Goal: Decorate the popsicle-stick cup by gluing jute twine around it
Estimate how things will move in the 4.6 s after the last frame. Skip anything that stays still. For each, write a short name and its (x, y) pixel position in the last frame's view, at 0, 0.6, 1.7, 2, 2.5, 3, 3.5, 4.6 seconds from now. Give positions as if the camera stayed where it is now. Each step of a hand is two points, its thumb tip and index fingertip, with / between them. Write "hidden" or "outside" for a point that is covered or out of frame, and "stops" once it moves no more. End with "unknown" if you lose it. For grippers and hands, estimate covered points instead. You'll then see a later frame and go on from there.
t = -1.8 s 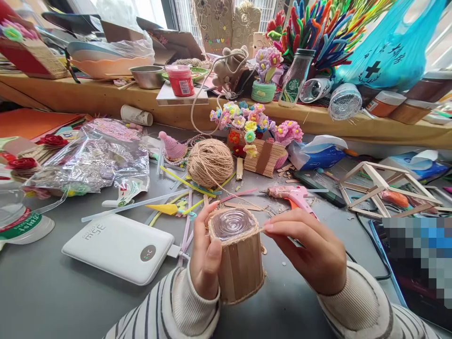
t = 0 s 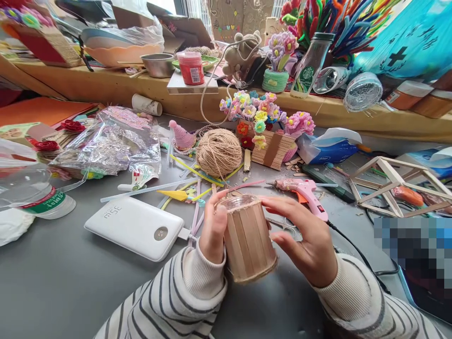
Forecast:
popsicle-stick cup with twine trim: (247, 237) (239, 220) (242, 220) stops
left hand: (219, 205)/(226, 194) (252, 248)/(219, 197) (258, 248)/(228, 197) stops

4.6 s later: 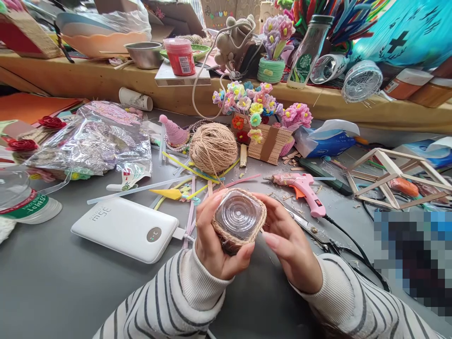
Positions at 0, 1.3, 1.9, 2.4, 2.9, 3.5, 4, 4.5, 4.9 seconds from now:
right hand: (260, 235)/(256, 198) (265, 221)/(254, 198) (265, 221)/(254, 198) (265, 215)/(254, 197) (269, 211)/(256, 199) stops

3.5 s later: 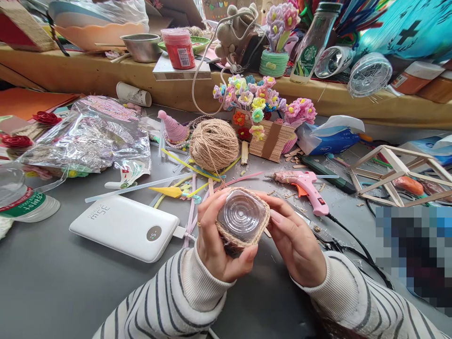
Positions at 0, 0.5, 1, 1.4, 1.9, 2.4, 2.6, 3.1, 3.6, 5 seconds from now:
popsicle-stick cup with twine trim: (242, 219) (243, 219) (243, 220) (243, 220) (243, 220) (235, 221) (238, 233) (240, 238) stops
left hand: (257, 247)/(228, 195) (257, 247)/(228, 194) (258, 249)/(230, 194) (257, 248)/(230, 195) (258, 248)/(231, 195) (231, 237)/(213, 186) (208, 221)/(210, 185) (221, 226)/(219, 189) (229, 240)/(225, 191) (221, 234)/(217, 190)
right hand: (270, 211)/(258, 197) (270, 210)/(259, 196) (270, 208)/(257, 197) (269, 208)/(256, 196) (270, 208)/(257, 197) (271, 217)/(255, 197) (266, 226)/(252, 199) (253, 249)/(252, 208) (255, 262)/(252, 227) (261, 260)/(254, 222)

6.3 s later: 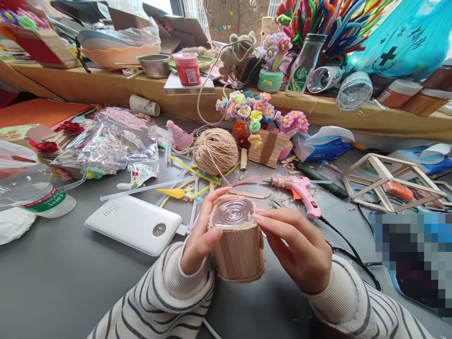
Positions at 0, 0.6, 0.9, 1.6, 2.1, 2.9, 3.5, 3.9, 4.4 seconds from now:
popsicle-stick cup with twine trim: (237, 237) (242, 247) (246, 245) (242, 244) (240, 238) (238, 234) (238, 228) stops
left hand: (218, 228)/(228, 191) (235, 230)/(248, 184) (244, 214)/(261, 183) (243, 213)/(240, 193) (241, 248)/(241, 189) (239, 260)/(235, 187) (242, 276)/(230, 188) (241, 283)/(229, 189) (238, 262)/(229, 187)
right hand: (268, 229)/(255, 221) (271, 231)/(261, 227) (277, 221)/(264, 220) (269, 233)/(256, 226) (262, 238)/(256, 232) (266, 243)/(252, 240) (270, 249)/(252, 243) (271, 253)/(252, 250) (275, 250)/(253, 246)

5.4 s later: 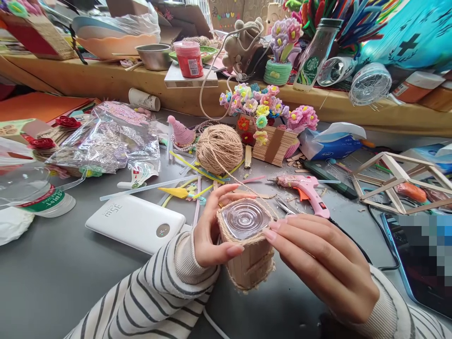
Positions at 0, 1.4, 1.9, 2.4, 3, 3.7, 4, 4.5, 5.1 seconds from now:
popsicle-stick cup with twine trim: (247, 242) (247, 255) (248, 250) (235, 212) (232, 210) (229, 208) (228, 207) (228, 207) (232, 230)
pink hot glue gun: (304, 187) (304, 187) (304, 187) (304, 187) (304, 187) (302, 182) (296, 181) (308, 164) (304, 172)
left hand: (244, 260)/(241, 188) (223, 245)/(241, 190) (231, 223)/(242, 188) (249, 232)/(219, 181) (244, 232)/(219, 175) (244, 224)/(208, 175) (244, 222)/(209, 175) (245, 222)/(218, 178) (231, 242)/(219, 181)
right hand: (295, 256)/(266, 242) (281, 231)/(276, 233) (280, 221)/(273, 223) (276, 211)/(271, 215) (295, 219)/(285, 214) (293, 188)/(280, 180) (292, 183)/(292, 183) (306, 167)/(308, 179) (303, 184)/(304, 184)

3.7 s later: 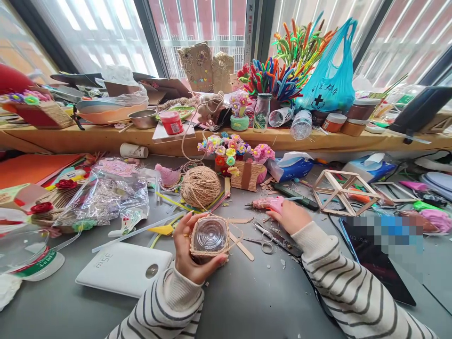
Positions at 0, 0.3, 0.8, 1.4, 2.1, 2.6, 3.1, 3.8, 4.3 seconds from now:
popsicle-stick cup with twine trim: (210, 239) (209, 238) (210, 238) (213, 258) (198, 244) stops
pink hot glue gun: (272, 204) (271, 203) (275, 188) (263, 199) (268, 212) (272, 215) (275, 216) (278, 217) (280, 219)
left hand: (223, 251)/(191, 214) (223, 249)/(192, 213) (224, 249)/(201, 214) (211, 268)/(201, 216) (219, 263)/(181, 222) (220, 261)/(186, 221) (220, 259)/(186, 222) stops
right hand: (267, 210)/(256, 205) (268, 206)/(270, 205) (273, 191)/(278, 201) (260, 210)/(269, 208) (266, 222)/(279, 229) (269, 225)/(271, 223) (271, 226)/(268, 207) (270, 225)/(269, 205) (268, 222)/(271, 207)

